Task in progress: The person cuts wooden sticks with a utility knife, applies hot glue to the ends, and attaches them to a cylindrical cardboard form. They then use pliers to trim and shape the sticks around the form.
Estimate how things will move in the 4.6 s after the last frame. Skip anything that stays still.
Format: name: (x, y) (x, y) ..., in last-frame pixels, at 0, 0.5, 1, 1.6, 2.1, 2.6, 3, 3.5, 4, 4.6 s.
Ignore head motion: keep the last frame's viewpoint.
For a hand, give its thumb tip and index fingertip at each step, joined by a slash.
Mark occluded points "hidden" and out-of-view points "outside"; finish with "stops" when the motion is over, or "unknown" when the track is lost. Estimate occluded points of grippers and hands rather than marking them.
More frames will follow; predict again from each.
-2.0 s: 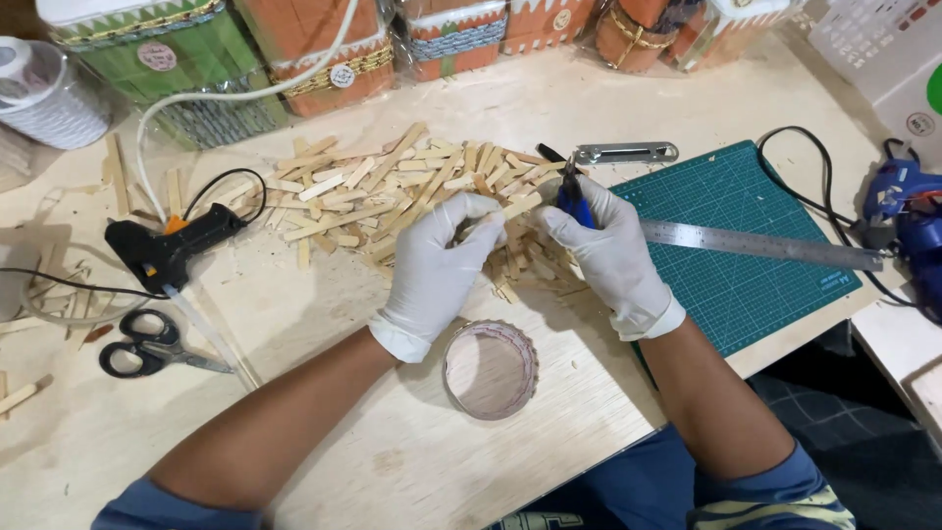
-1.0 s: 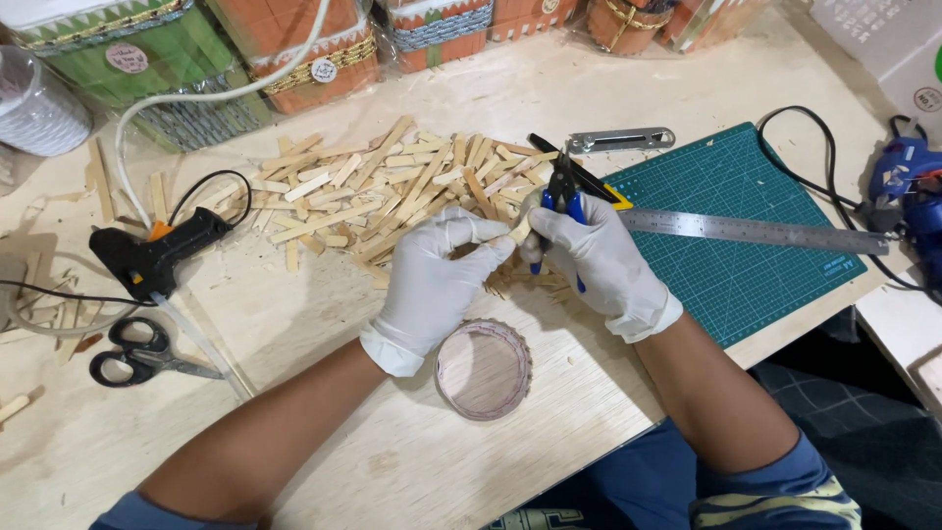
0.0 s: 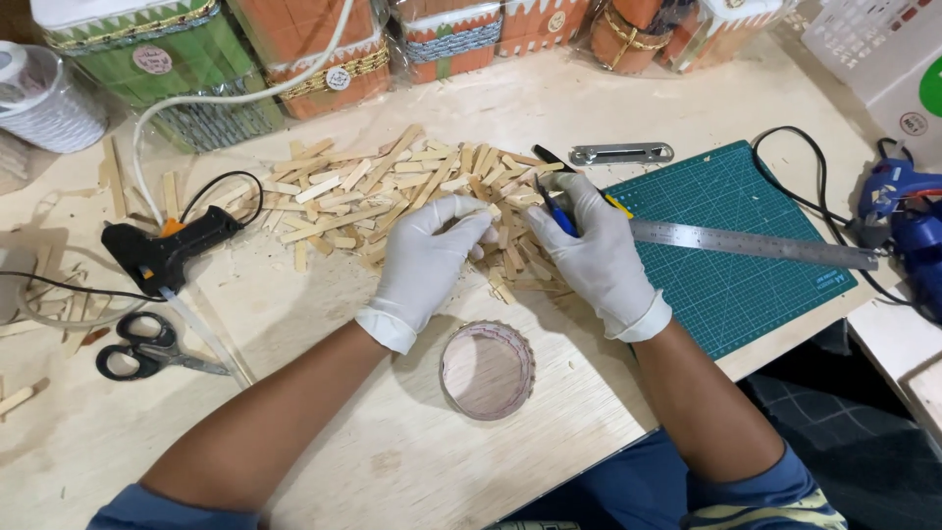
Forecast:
blue-handled cutting pliers: (558, 212) (531, 229) (528, 229) (535, 234) (571, 224) (535, 232) (534, 235) (537, 239) (561, 219) (528, 254)
short wooden craft stick: (490, 213) (488, 207) (489, 209) (493, 211) (481, 216) (492, 211) (496, 216) (498, 220) (494, 227) (469, 216)
left hand: (493, 218)/(497, 210) (493, 210)/(496, 200) (493, 211)/(496, 200) (502, 217)/(503, 202) (485, 220)/(486, 208) (494, 216)/(492, 203) (496, 224)/(495, 212) (500, 228)/(498, 214) (499, 230)/(506, 223) (467, 197)/(486, 201)
right hand: (529, 211)/(540, 185) (520, 234)/(528, 229) (516, 237)/(526, 232) (515, 231)/(520, 248) (542, 204)/(550, 219) (513, 228)/(517, 225) (513, 233)/(517, 235) (515, 237)/(522, 245) (537, 206)/(543, 212) (524, 226)/(538, 211)

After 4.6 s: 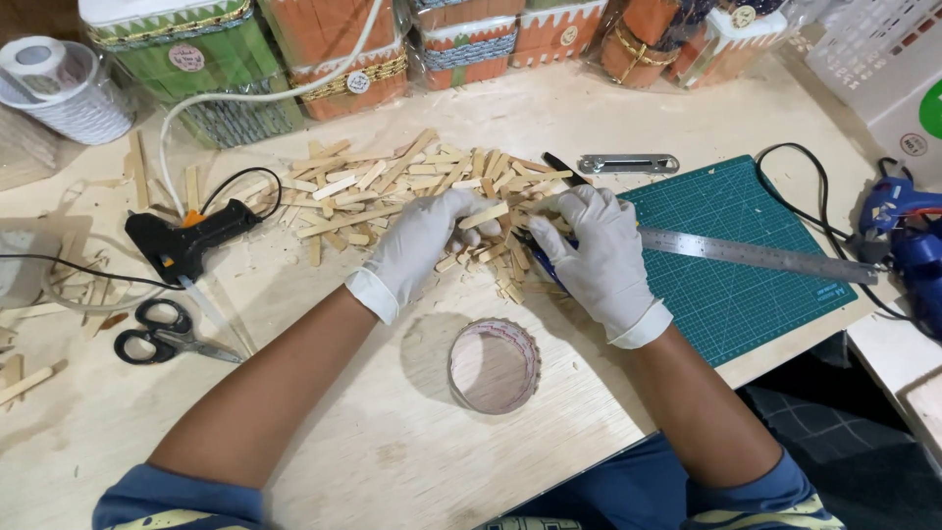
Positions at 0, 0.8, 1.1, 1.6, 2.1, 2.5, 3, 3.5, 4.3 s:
blue-handled cutting pliers: (539, 255) (553, 268) stops
short wooden craft stick: (483, 216) (509, 215) (506, 247) (487, 276) (433, 266) (431, 262) (428, 257) (426, 252) (317, 190)
black hot glue gun: (184, 240) (184, 240) (184, 240) (184, 240) (184, 240) (181, 236) (148, 181) (439, 113) (379, 183)
left hand: (482, 197)/(500, 203) (507, 222)/(513, 207) (496, 257)/(504, 235) (456, 300)/(454, 271) (410, 274)/(414, 271) (420, 276)/(420, 285) (414, 285)/(408, 297) (411, 266)/(407, 264) (296, 192)/(295, 192)
right hand: (534, 230)/(548, 216) (527, 216)/(524, 222) (526, 228)/(518, 248) (508, 272)/(509, 268) (439, 247)/(450, 228) (243, 264)/(222, 207) (231, 205)/(171, 152) (418, 160)/(416, 135) (394, 204)/(401, 216)

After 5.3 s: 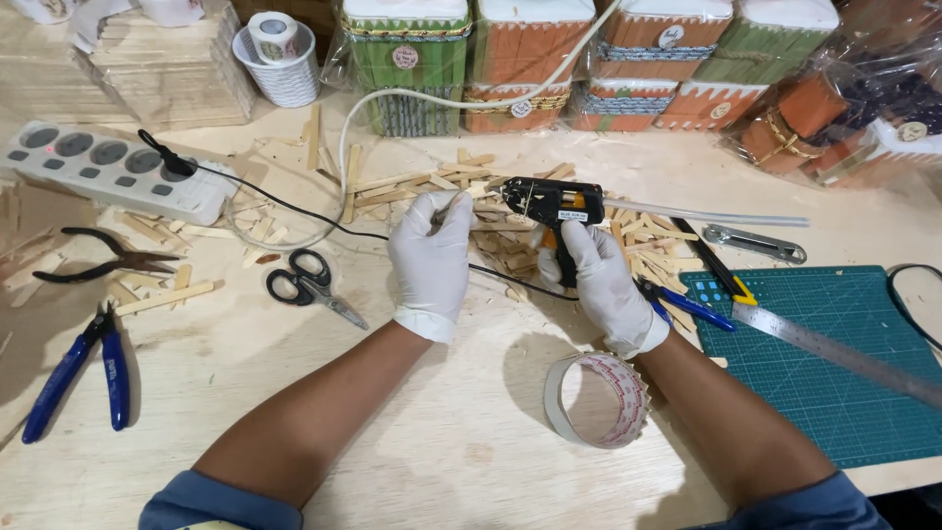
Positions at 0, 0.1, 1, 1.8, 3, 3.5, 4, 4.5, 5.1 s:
short wooden craft stick: (480, 190) (479, 191) (480, 192) (437, 142) (484, 160) (656, 367) (710, 390) (784, 393) (758, 392)
black hot glue gun: (553, 205) (554, 205) (552, 207) (538, 212) (405, 269) stops
cardboard ring covered with sticks: (596, 400) (596, 400) (596, 400) (596, 400) (596, 400) (596, 400) (612, 404) (636, 354) (675, 331)
left hand: (466, 198)/(466, 197) (468, 199)/(468, 198) (468, 200)/(468, 198) (418, 158)/(421, 162) (439, 162)/(442, 175) (637, 353)/(636, 349) (676, 390)/(674, 374) (677, 426)/(657, 414) (700, 387)/(694, 382)
right hand: (547, 216)/(562, 254) (549, 215)/(563, 252) (558, 223)/(560, 256) (539, 242)/(545, 215) (472, 251)/(462, 230) (689, 380)/(670, 377) (728, 409)/(723, 412) (787, 414)/(781, 409) (775, 409)/(785, 409)

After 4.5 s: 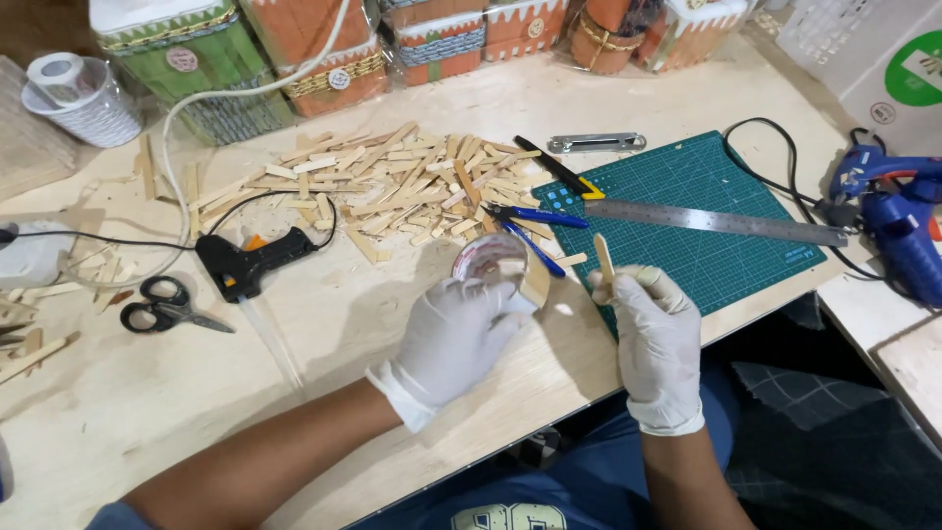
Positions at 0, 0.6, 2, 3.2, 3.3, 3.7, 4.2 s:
short wooden craft stick: (605, 262) (570, 266) (558, 271) (555, 280) stops
cardboard ring covered with sticks: (500, 274) (537, 244) (549, 265) (551, 273) stops
left hand: (521, 321)/(503, 317) (547, 282)/(541, 280) (547, 276)/(564, 255) (543, 279)/(563, 274) (542, 279)/(563, 267) (544, 280)/(561, 285) (546, 282)/(563, 295)
right hand: (611, 279)/(608, 277) (587, 276)/(592, 273) (586, 277)/(580, 271) (582, 286)/(583, 282) (581, 286)/(578, 285) (581, 288)/(584, 296) (578, 293)/(586, 303)

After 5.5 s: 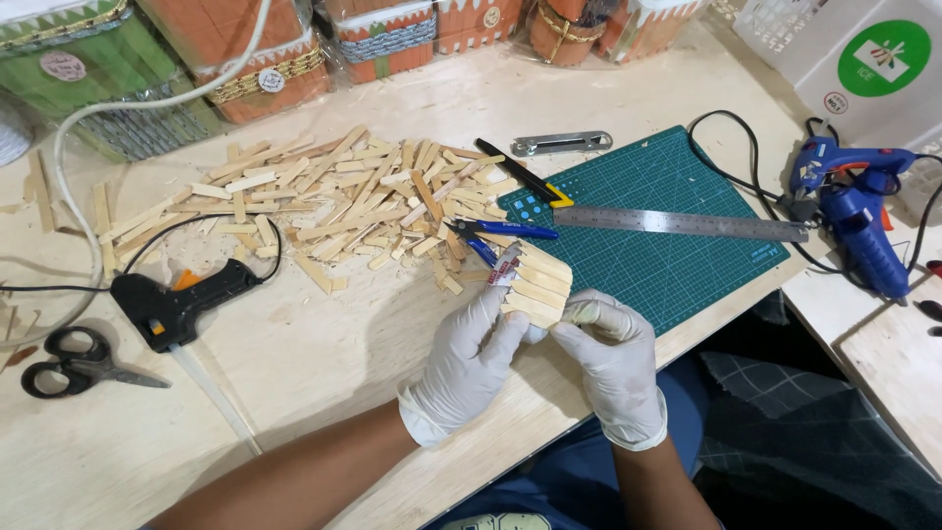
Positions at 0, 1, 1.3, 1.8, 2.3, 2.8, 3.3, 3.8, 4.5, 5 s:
short wooden craft stick: (530, 317) (525, 313) (531, 322) (543, 323) (548, 331) (545, 326) hidden hidden hidden hidden
cardboard ring covered with sticks: (530, 289) (517, 277) (527, 284) (540, 283) (537, 286) (534, 284) (547, 301) (486, 248) (468, 320) (468, 322)
left hand: (527, 312)/(537, 283) (517, 315)/(535, 290) (520, 325)/(541, 290) (539, 329)/(548, 298) (544, 335)/(547, 307) (539, 328)/(548, 304) (536, 339)/(531, 364) (501, 301)/(502, 307) (469, 383)/(475, 342) (447, 376)/(443, 364)
right hand: (545, 328)/(557, 329) (599, 303)/(593, 309) (585, 313)/(575, 314) (573, 331)/(583, 311) (638, 290)/(626, 303) (582, 318)/(585, 324) (636, 310)/(611, 305) (626, 296)/(609, 278) (611, 308)/(588, 293) (490, 391)/(497, 346)

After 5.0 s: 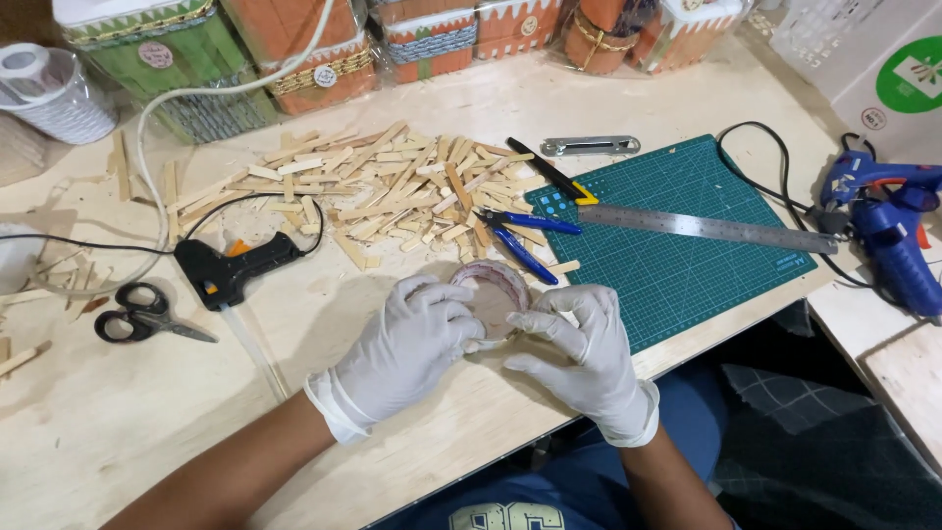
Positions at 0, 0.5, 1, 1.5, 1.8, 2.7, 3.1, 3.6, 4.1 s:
blue-handled cutting pliers: (517, 231) (517, 231) (517, 231) (532, 198) (501, 162) (525, 185) stops
long wooden craft stick: hidden hidden hidden hidden hidden hidden hidden (412, 138) (554, 203)
left hand: (464, 352)/(462, 340) (477, 353)/(475, 334) (331, 231)/(351, 217) (430, 337)/(435, 329) (458, 371)/(462, 361) (480, 390)/(496, 353) (472, 391)/(491, 353) (467, 378)/(486, 338) (468, 357)/(478, 299)
right hand: (504, 364)/(514, 321) (500, 341)/(512, 304) (534, 267)/(547, 216) (542, 219)/(559, 173) (503, 166)/(514, 146) (496, 135)/(494, 117) (416, 175)/(418, 167) (438, 151)/(437, 148) (555, 212)/(555, 216)

